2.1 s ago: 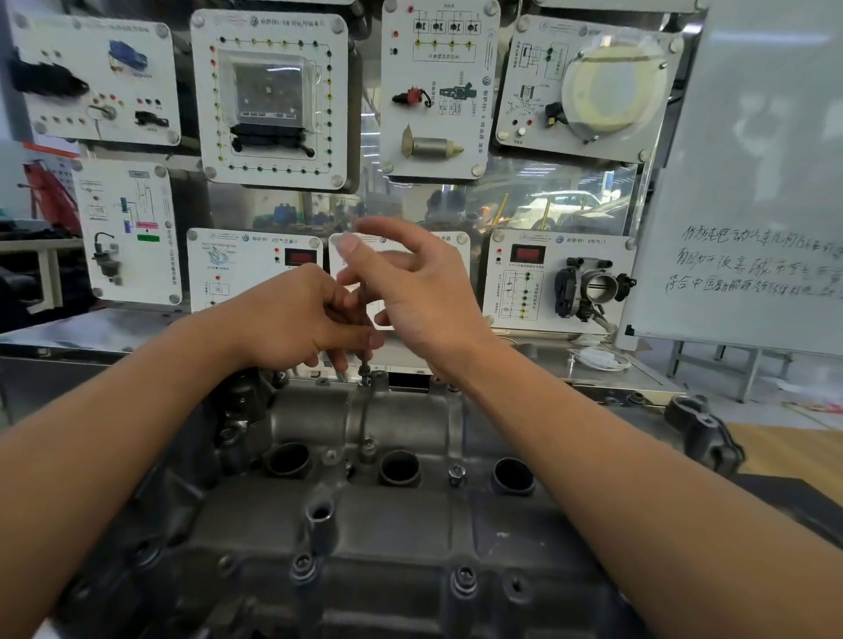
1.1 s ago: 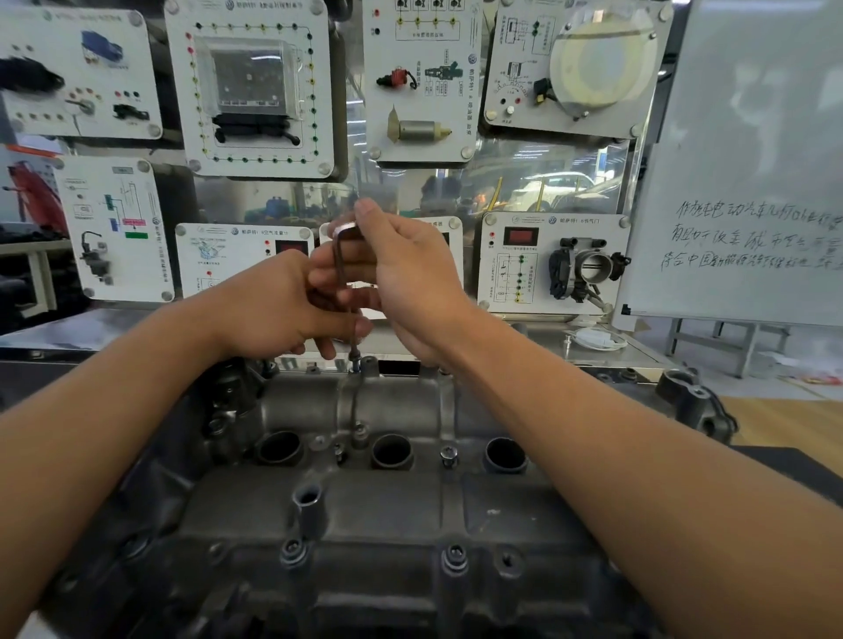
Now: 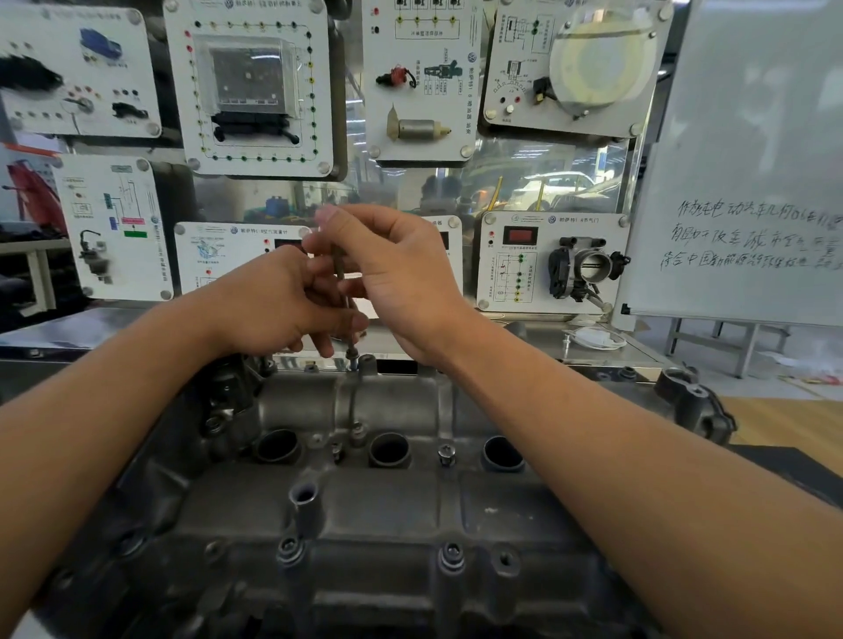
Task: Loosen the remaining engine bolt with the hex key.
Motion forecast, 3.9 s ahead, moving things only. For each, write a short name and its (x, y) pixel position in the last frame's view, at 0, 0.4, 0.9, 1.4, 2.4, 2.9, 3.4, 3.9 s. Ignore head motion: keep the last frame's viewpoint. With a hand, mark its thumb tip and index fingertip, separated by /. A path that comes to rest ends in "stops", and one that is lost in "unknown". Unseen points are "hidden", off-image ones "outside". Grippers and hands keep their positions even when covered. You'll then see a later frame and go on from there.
L-shaped metal hex key: (344, 287) (350, 283) (352, 285) (355, 285) (353, 281) (355, 288) (354, 281) (361, 276)
right hand: (318, 216)/(312, 230) (339, 201)/(335, 207) (341, 217)/(344, 204) (348, 205)/(337, 232) (346, 208)/(335, 214) (307, 227)/(329, 247) (342, 201)/(335, 224) (361, 194)/(336, 212)

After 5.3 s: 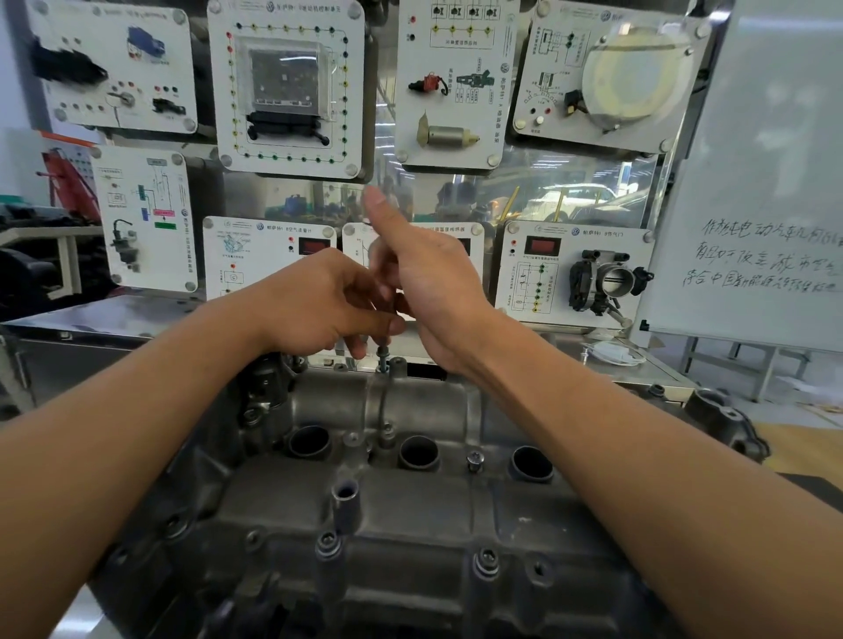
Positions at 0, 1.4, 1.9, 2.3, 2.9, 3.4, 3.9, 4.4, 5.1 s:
L-shaped metal hex key: (391, 300) (393, 283) (388, 292) (391, 287) (401, 280) (456, 260) (509, 289) (479, 313) (485, 301)
left hand: (400, 324)/(394, 328) (400, 333)/(384, 341) (405, 329)/(388, 331) (400, 328)/(392, 318) (395, 355)/(391, 350) (390, 353)/(396, 346) (491, 292)/(477, 297) (476, 328)/(487, 333) (489, 346)/(482, 360)
right hand: (358, 201)/(379, 272) (384, 212)/(377, 230) (344, 222)/(355, 245) (378, 217)/(353, 218) (408, 219)/(381, 217) (465, 194)/(442, 188) (486, 173)/(475, 218) (463, 215)/(459, 253) (467, 222)/(474, 263)

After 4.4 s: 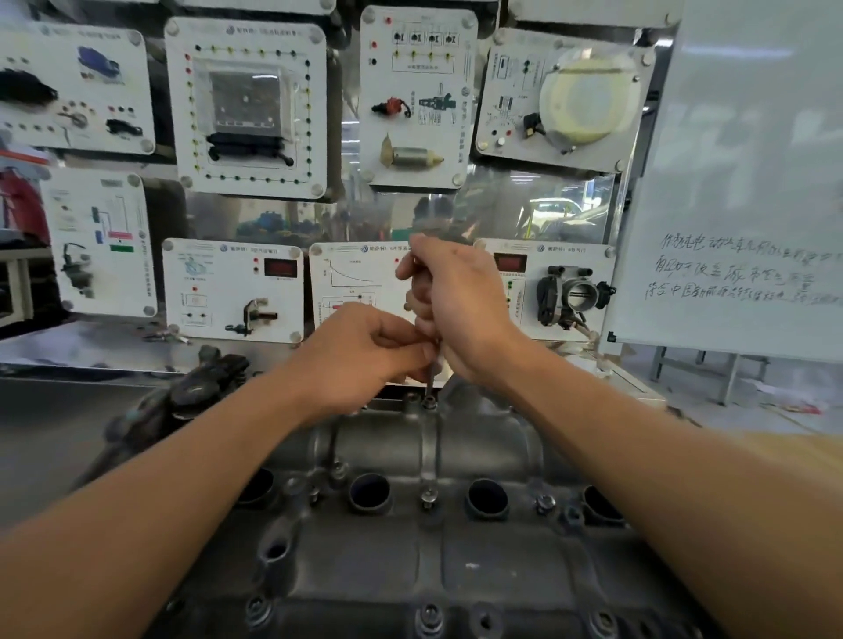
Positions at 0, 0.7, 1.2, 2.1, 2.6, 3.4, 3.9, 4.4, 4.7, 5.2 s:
L-shaped metal hex key: (432, 340) (438, 327) (425, 333) (453, 338) (438, 329) (437, 333) (436, 329) (437, 334) (438, 333) (429, 330)
left hand: (430, 354)/(441, 360) (444, 372)/(437, 387) (439, 356)/(445, 372) (450, 371)/(456, 381) (443, 365)/(442, 381) (437, 343)/(447, 344) (441, 353)/(443, 356) (442, 355)/(443, 358) (443, 358)/(440, 356) (442, 356)/(433, 357)
right hand: (412, 241)/(408, 281) (415, 250)/(426, 288) (398, 264)/(406, 291) (428, 274)/(425, 289) (445, 271)/(431, 264) (427, 256)/(431, 267) (431, 250)/(427, 256) (421, 267)/(400, 283) (402, 265)/(421, 300) (440, 249)/(425, 281)

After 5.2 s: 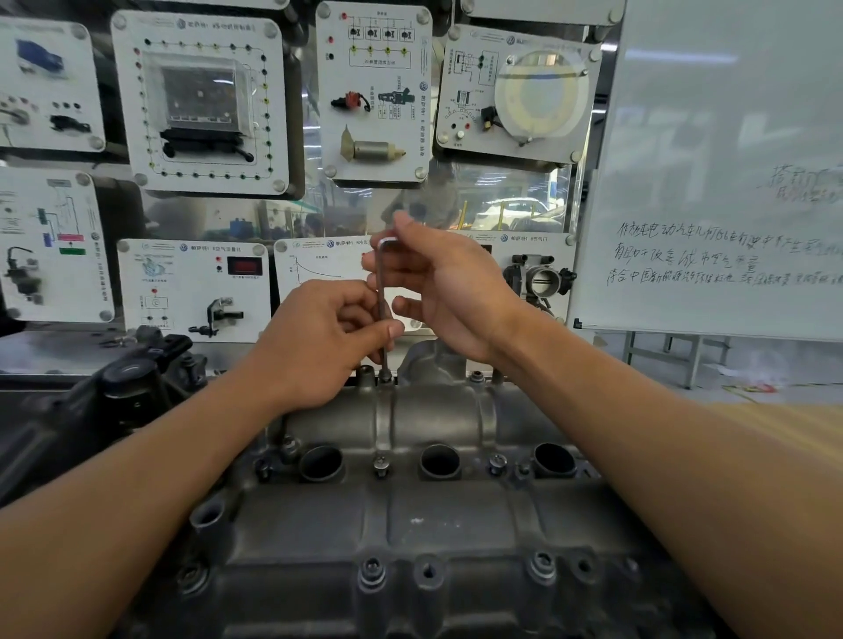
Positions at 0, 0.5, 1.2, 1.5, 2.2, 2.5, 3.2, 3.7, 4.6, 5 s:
left hand: (397, 328)/(388, 329) (399, 331)/(387, 328) (401, 335)/(381, 336) (398, 336)/(379, 338) (390, 327)/(398, 331) (393, 331)/(398, 335) (392, 317)/(406, 325) (393, 317)/(405, 330) (399, 332)/(397, 336) (396, 328)/(392, 334)
right hand: (387, 219)/(373, 250) (377, 219)/(378, 235) (374, 240)/(348, 242) (377, 240)/(371, 260) (372, 229)/(379, 243) (400, 223)/(384, 216) (366, 226)/(363, 237) (350, 240)/(354, 269) (384, 219)/(369, 224) (357, 233)/(360, 236)

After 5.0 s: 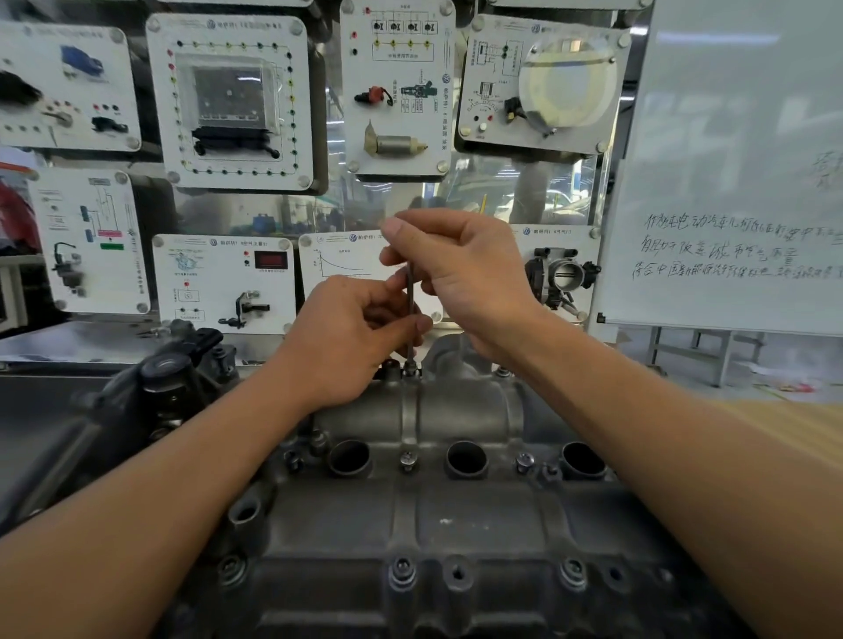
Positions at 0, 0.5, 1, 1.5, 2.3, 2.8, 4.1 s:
right hand: (386, 226)/(388, 229) (374, 235)/(383, 250) (412, 211)/(402, 219) (395, 217)/(404, 216) (395, 255)/(393, 245) (411, 207)/(403, 204) (422, 215)/(397, 217)

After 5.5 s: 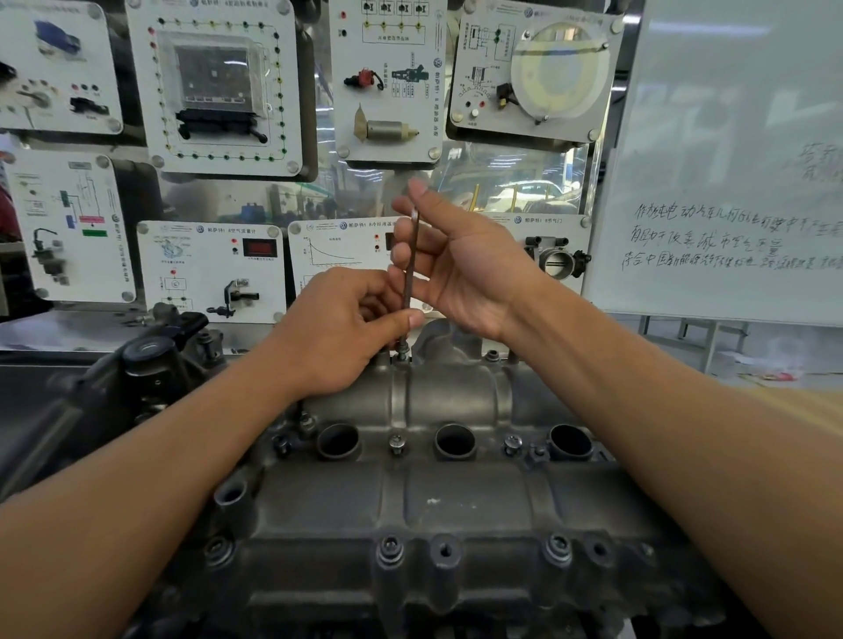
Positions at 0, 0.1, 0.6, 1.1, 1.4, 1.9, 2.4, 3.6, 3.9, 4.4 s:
L-shaped metal hex key: (410, 274) (410, 273) (403, 296) (408, 274) (406, 271) (410, 270) (399, 270) stops
left hand: (420, 315)/(408, 317) (419, 315)/(407, 317) (422, 318)/(407, 318) (417, 316)/(394, 319) (406, 304)/(415, 307) (411, 310)/(412, 320) (408, 307)/(403, 318) (413, 310)/(408, 317) stops
right hand: (399, 188)/(396, 209) (395, 186)/(395, 207) (370, 185)/(371, 243) (413, 208)/(382, 214) (420, 197)/(391, 211) (401, 179)/(382, 197) (396, 201)/(370, 208) (378, 199)/(374, 194) (383, 212)/(362, 203) (362, 199)/(384, 248)

